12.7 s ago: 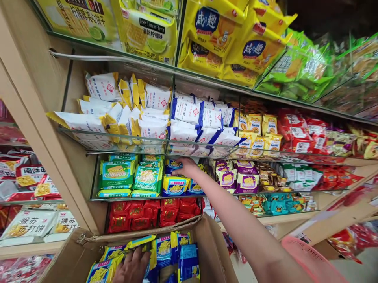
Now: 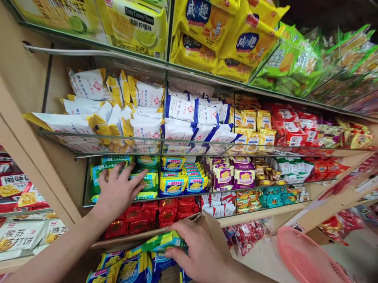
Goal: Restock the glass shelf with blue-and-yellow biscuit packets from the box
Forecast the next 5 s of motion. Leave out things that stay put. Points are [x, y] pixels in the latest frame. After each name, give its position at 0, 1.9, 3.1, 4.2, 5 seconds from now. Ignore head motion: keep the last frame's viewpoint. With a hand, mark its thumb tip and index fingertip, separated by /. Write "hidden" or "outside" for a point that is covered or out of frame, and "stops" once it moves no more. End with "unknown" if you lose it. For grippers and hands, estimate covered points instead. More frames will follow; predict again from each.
green biscuit packet: [158, 244] hidden hidden hidden [129, 182]
left hand: [142, 183]/[145, 172] [139, 180]/[143, 177] [143, 162]/[143, 155] [112, 204]/[125, 193] [124, 212]/[128, 194]

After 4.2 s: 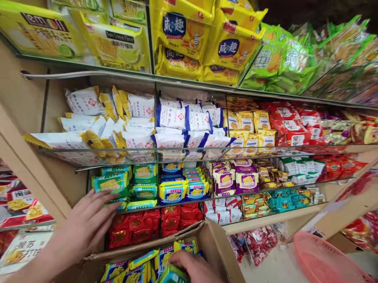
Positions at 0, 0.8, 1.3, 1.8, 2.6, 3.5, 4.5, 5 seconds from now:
green biscuit packet: hidden [126, 193] [139, 195] [141, 192] [144, 187] stops
blue-and-yellow biscuit packet: [194, 271] [194, 271] [194, 271] [194, 271] [194, 271] [194, 271] [194, 271] outside
left hand: [112, 215]/[124, 204] [124, 223]/[127, 204] [126, 210]/[123, 188] [125, 209]/[130, 193] [162, 202]/[168, 194] [181, 188]/[172, 172] [144, 281]/[164, 271] outside/[139, 266]

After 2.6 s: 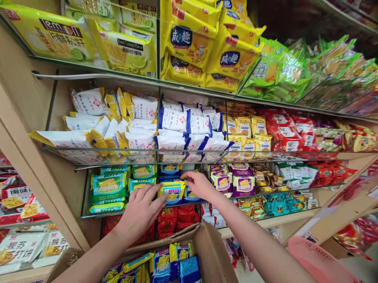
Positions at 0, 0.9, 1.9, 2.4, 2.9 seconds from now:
blue-and-yellow biscuit packet: [190, 270] [190, 270] [190, 270] outside [165, 277]
left hand: [161, 202]/[167, 195] [180, 189]/[172, 173] [140, 281]/[161, 272] outside/[134, 268] unknown
right hand: [187, 182]/[180, 180] [176, 165]/[178, 162] [187, 223]/[184, 226] outside/[177, 257] outside/[165, 268]

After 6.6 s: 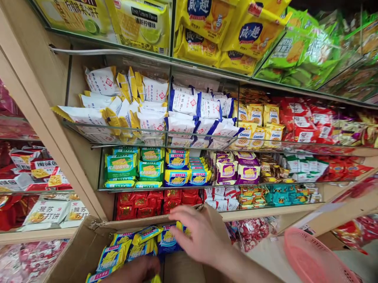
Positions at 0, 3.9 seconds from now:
left hand: [162, 279]/[159, 272] [161, 246]/[163, 245]
right hand: [174, 227]/[166, 216] [168, 240]/[169, 224]

